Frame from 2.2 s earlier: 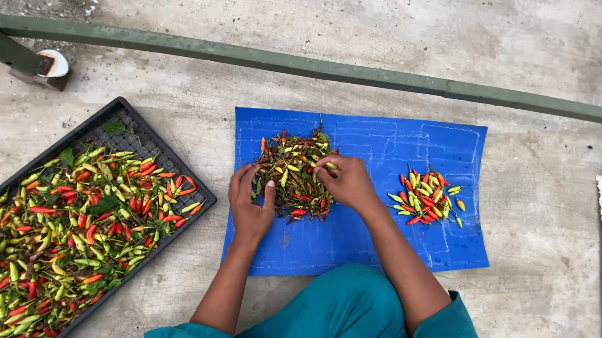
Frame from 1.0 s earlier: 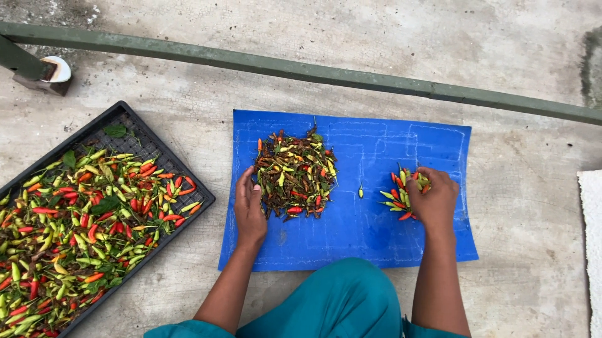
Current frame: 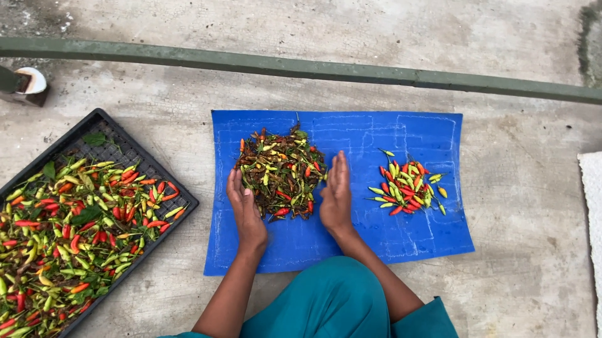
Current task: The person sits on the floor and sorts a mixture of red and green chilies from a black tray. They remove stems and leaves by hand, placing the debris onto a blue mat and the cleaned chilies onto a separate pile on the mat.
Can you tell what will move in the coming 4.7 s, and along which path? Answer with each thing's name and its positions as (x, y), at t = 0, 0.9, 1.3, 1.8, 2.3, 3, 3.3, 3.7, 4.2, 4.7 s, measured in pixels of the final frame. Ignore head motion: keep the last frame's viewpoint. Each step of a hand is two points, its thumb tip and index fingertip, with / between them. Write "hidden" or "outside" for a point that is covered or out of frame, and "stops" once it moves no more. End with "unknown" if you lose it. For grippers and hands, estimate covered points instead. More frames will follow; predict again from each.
handful of chilies and stems: hidden hidden hidden hidden hidden hidden hidden hidden (15, 262) (15, 229)
left hand: (248, 191)/(231, 170) (236, 195)/(228, 176) (236, 195)/(228, 176) (229, 168)/(217, 147) (219, 190)/(216, 164) outside outside outside outside outside
right hand: (326, 189)/(344, 153) (345, 173)/(341, 171) (328, 170)/(328, 171) (324, 159)/(325, 137) (311, 141)/(305, 119) (186, 197)/(186, 189) (143, 229)/(141, 226) outside (14, 270)/(18, 252) (15, 230)/(19, 217)

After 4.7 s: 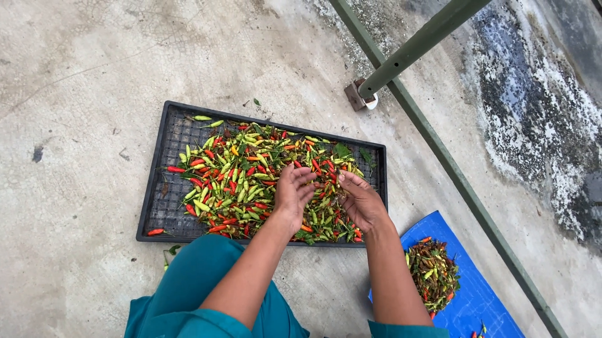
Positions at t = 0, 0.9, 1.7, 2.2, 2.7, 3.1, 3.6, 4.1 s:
handful of chilies and stems: (331, 176) (316, 181) (318, 184) (314, 183) (311, 183) (311, 185) (271, 160) (255, 151)
left hand: (293, 164)/(311, 168) (305, 165)/(323, 167) (309, 170)/(326, 170) (308, 165)/(324, 165) (309, 168)/(324, 168) (312, 168)/(323, 170) (265, 134)/(268, 146) (235, 123)/(253, 138)
right hand: (338, 180)/(338, 172) (345, 171)/(330, 173) (336, 178)/(331, 173) (357, 170)/(354, 164) (314, 177)/(315, 179) (320, 185)/(330, 167) (317, 181)/(319, 167) (289, 197)/(297, 190)

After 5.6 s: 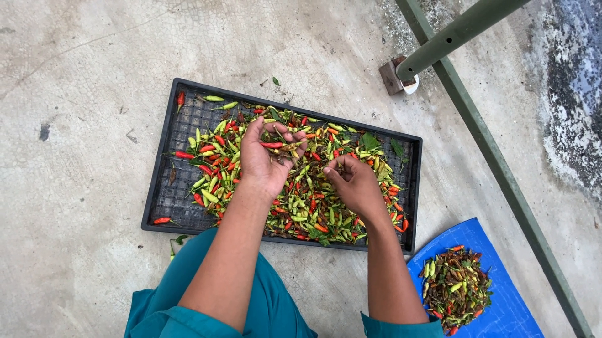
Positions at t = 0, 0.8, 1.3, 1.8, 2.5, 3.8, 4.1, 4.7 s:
handful of chilies and stems: (279, 146) (282, 148) (284, 148) (284, 150) (323, 164) (446, 266) (492, 300) hidden
left hand: (261, 118)/(282, 129) (266, 117)/(284, 129) (269, 119)/(286, 130) (271, 120)/(287, 131) (314, 136)/(333, 151) (442, 238)/(457, 256) (488, 273)/(493, 283) (499, 279)/(471, 273)
right hand: (329, 173)/(328, 173) (304, 180)/(307, 164) (289, 180)/(292, 157) (314, 188)/(317, 177) (326, 168)/(331, 159) (488, 267)/(468, 256) (520, 296)/(503, 287) (505, 302)/(508, 281)

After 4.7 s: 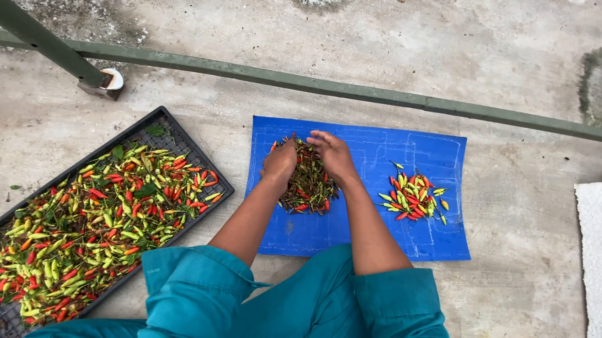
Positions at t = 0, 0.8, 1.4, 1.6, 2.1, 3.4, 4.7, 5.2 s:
thin green chili with stem: hidden (289, 155) (285, 152) (287, 149) (268, 170) hidden hidden hidden
left hand: (288, 142)/(289, 152) (286, 161)/(285, 157) (285, 157)/(283, 157) (287, 154)/(285, 153) (271, 173)/(265, 171) outside (37, 214)/(50, 203) (25, 220)/(36, 211)
right hand: (322, 149)/(312, 131) (326, 171)/(327, 163) (329, 156)/(325, 156) (331, 155)/(326, 154) (404, 169)/(407, 164) (77, 247)/(68, 220) (6, 229)/(16, 230) (29, 223)/(15, 221)

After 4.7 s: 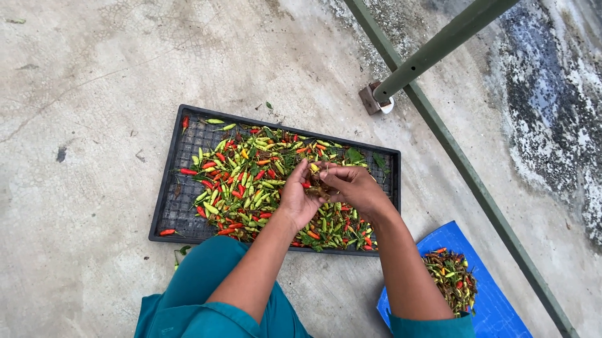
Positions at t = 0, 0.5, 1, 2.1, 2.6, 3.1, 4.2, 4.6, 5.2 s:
handful of chilies and stems: (314, 180) (306, 181) (305, 180) (300, 179) (255, 158) (264, 158) (305, 177) (309, 175) (301, 172)
left hand: (303, 160)/(321, 164) (295, 157)/(313, 163) (292, 160)/(314, 162) (286, 149)/(300, 160) (232, 129)/(249, 141) (245, 130)/(260, 143) (292, 150)/(307, 162) (297, 148)/(313, 155) (287, 149)/(305, 155)
right hand: (319, 173)/(314, 176) (328, 181)/(313, 165) (311, 177)/(313, 172) (341, 179)/(337, 173) (287, 205)/(278, 204) (283, 201)/(286, 186) (335, 189)/(339, 175) (312, 183)/(307, 155) (318, 173)/(316, 163)

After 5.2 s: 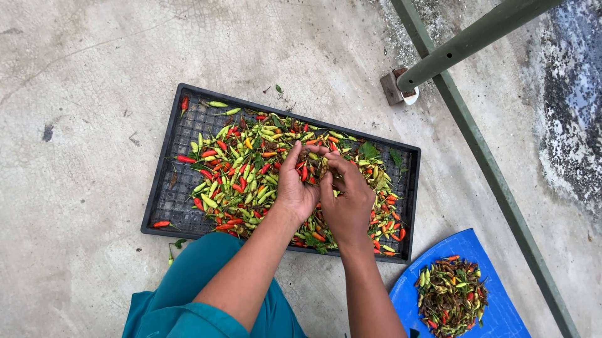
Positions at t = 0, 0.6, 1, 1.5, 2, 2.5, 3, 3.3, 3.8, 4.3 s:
handful of chilies and stems: (312, 169) (307, 166) (307, 166) (308, 167) (309, 166) (315, 170) (315, 173) (311, 169) (339, 185) (419, 276)
left hand: (298, 141)/(318, 150) (292, 140)/(312, 147) (296, 141)/(320, 153) (296, 142)/(326, 151) (296, 143)/(323, 151) (307, 144)/(332, 155) (301, 149)/(325, 159) (294, 141)/(316, 152) (315, 150)/(346, 164) (419, 253)/(440, 261)
right hand: (332, 172)/(331, 161) (331, 166)/(319, 142) (308, 169)/(313, 170) (312, 168)/(305, 166) (306, 175)/(307, 168) (319, 173)/(316, 169) (326, 174)/(324, 166) (348, 173)/(350, 169) (384, 192)/(378, 161) (444, 278)/(434, 250)

